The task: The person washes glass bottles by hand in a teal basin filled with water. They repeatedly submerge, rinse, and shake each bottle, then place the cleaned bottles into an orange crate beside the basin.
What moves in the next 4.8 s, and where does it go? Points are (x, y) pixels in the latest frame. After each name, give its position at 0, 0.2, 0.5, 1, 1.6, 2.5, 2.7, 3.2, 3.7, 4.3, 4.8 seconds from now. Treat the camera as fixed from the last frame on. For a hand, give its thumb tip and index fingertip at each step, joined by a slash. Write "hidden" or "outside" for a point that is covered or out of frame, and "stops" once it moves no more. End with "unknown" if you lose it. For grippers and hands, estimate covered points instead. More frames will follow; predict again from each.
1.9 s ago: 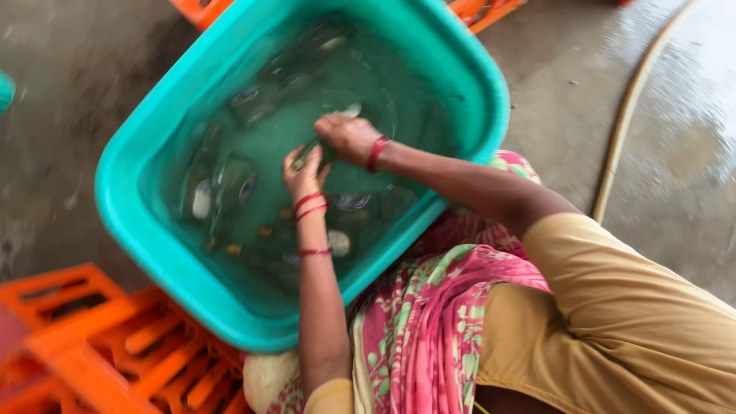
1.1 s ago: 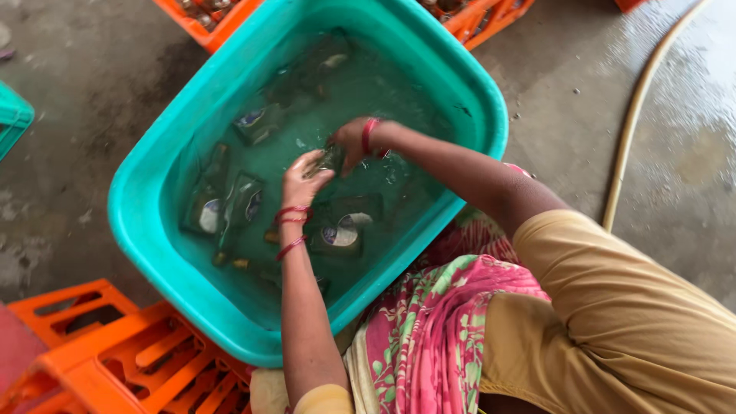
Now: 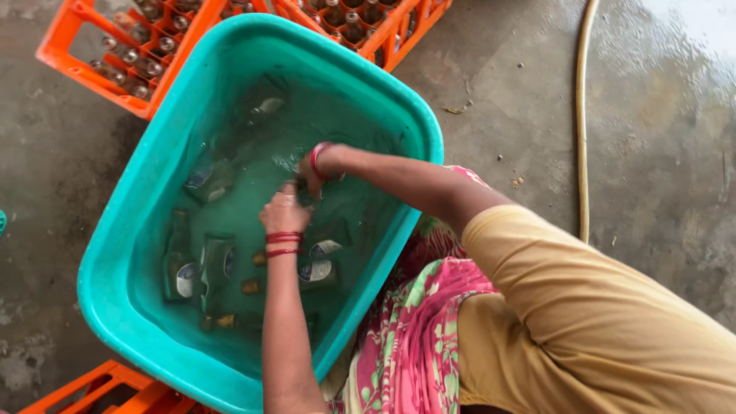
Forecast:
clear glass bottle with blue and white label: (301, 184) (304, 179) (304, 182) (298, 182) (241, 241) (309, 195) (321, 159) (443, 72) (506, 104) (504, 115) (504, 116)
left hand: (312, 206)/(297, 191) (309, 208)/(297, 199) (283, 208)/(279, 190) (287, 220)/(275, 194) (192, 269)/(173, 242) (281, 226)/(275, 210) (298, 187)/(285, 172) (422, 69)/(407, 56) (317, 216)/(303, 197) (316, 248)/(313, 239) (315, 250)/(317, 241)
right hand: (317, 203)/(303, 195) (298, 200)/(284, 195) (314, 203)/(297, 175) (325, 191)/(283, 157) (286, 249)/(240, 215) (346, 153)/(331, 142) (347, 121)/(338, 109) (488, 113)/(480, 47) (517, 136)/(527, 97) (515, 144)/(524, 109) (514, 145)/(522, 110)

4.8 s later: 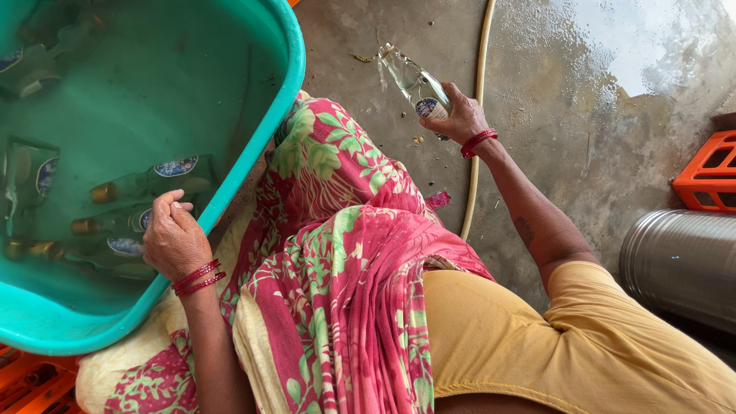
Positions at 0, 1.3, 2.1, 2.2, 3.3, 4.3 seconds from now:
clear glass bottle with blue and white label: (420, 90) (424, 86) (426, 87) (427, 85) (441, 119) (439, 90)
right hand: (423, 123)/(438, 87) (425, 118)/(442, 85) (428, 119)/(445, 87) (428, 117)/(444, 86) (444, 143)/(459, 122) (432, 127)/(452, 87)

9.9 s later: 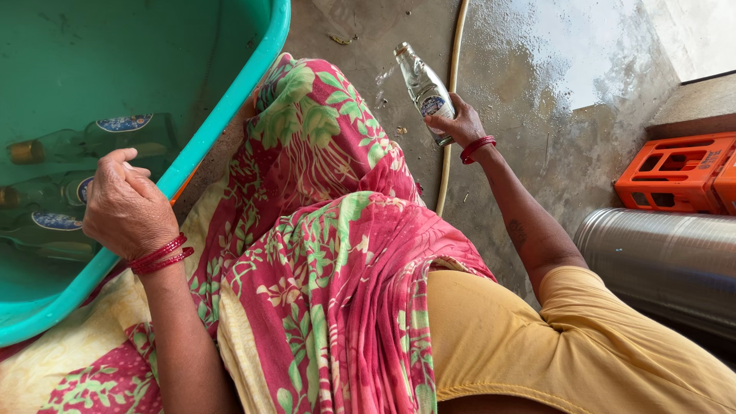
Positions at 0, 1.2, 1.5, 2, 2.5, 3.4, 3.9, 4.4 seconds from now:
clear glass bottle with blue and white label: (427, 92) (426, 99) (426, 100) (425, 99) (450, 60) (420, 45) (461, 64) (503, 53)
left hand: (124, 174)/(132, 160) (127, 175)/(132, 157) (125, 175)/(131, 157) (122, 174)/(130, 158) (191, 72)/(168, 43) outside outside (51, 169)/(28, 153)
right hand: (428, 122)/(439, 101) (426, 127)/(439, 101) (427, 127)/(440, 100) (428, 127)/(440, 102) (468, 94)/(436, 82) (419, 63)/(412, 26) (450, 74)/(452, 52) (486, 67)/(489, 51)

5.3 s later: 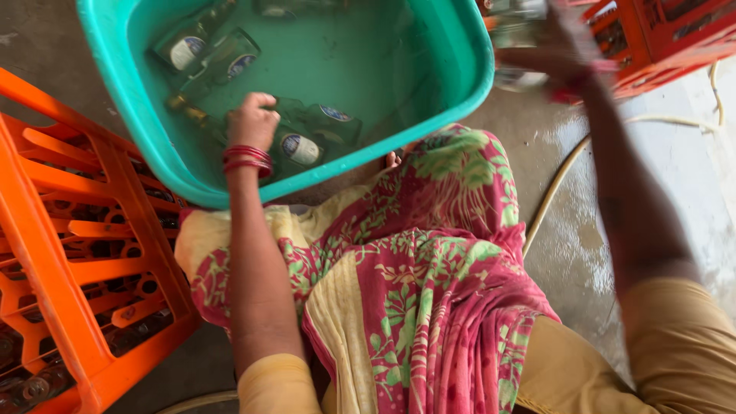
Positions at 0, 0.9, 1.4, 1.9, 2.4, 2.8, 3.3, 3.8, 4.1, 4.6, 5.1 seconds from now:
clear glass bottle with blue and white label: (520, 40) (374, 89) (381, 89) stops
left hand: (275, 112)/(270, 99) (295, 135)/(286, 119) (295, 135)/(286, 118) (296, 134)/(287, 118) (295, 133)/(286, 117) (295, 133)/(286, 118) (296, 133)/(287, 118) (296, 133)/(287, 117) (297, 132)/(287, 116) (286, 114)/(280, 98) (286, 111)/(280, 95)
right hand: (504, 62)/(525, 8) (385, 112)/(374, 82) (386, 107)/(378, 86) (387, 110)/(379, 93) (386, 108)/(377, 88) (387, 108)/(379, 90) (388, 107)/(378, 86) (387, 106)/(377, 85) (387, 106)/(379, 87) (388, 108)/(382, 89) (383, 110)/(380, 87)

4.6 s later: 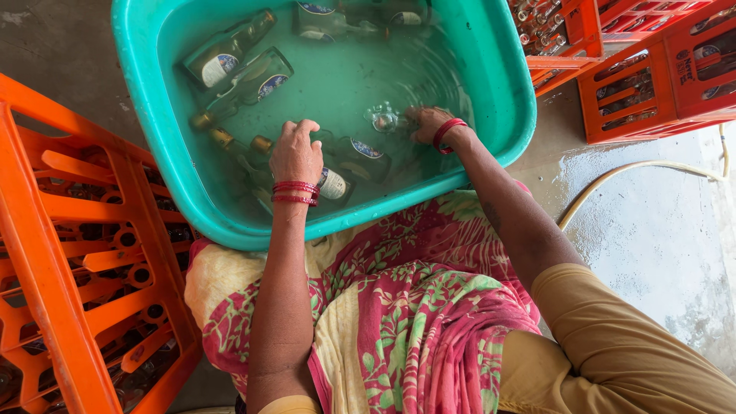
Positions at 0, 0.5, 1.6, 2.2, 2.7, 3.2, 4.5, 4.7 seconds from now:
clear glass bottle with blue and white label: (411, 121) (412, 122) (543, 32) (605, 128) (626, 151) (639, 144) (391, 64) (414, 62)
left hand: (318, 143)/(314, 127) (318, 141)/(314, 124) (304, 156)/(307, 147) (301, 162)/(308, 155) (301, 163)/(309, 157) (298, 167)/(305, 160) (413, 147)/(356, 103) (408, 154)/(386, 100)
right hand: (416, 139)/(411, 119) (409, 139)/(408, 116) (580, 5)/outside (592, 133)/(606, 106) (605, 159)/(618, 129) (620, 161)/(628, 128) (376, 64)/(385, 26) (394, 50)/(392, 24)

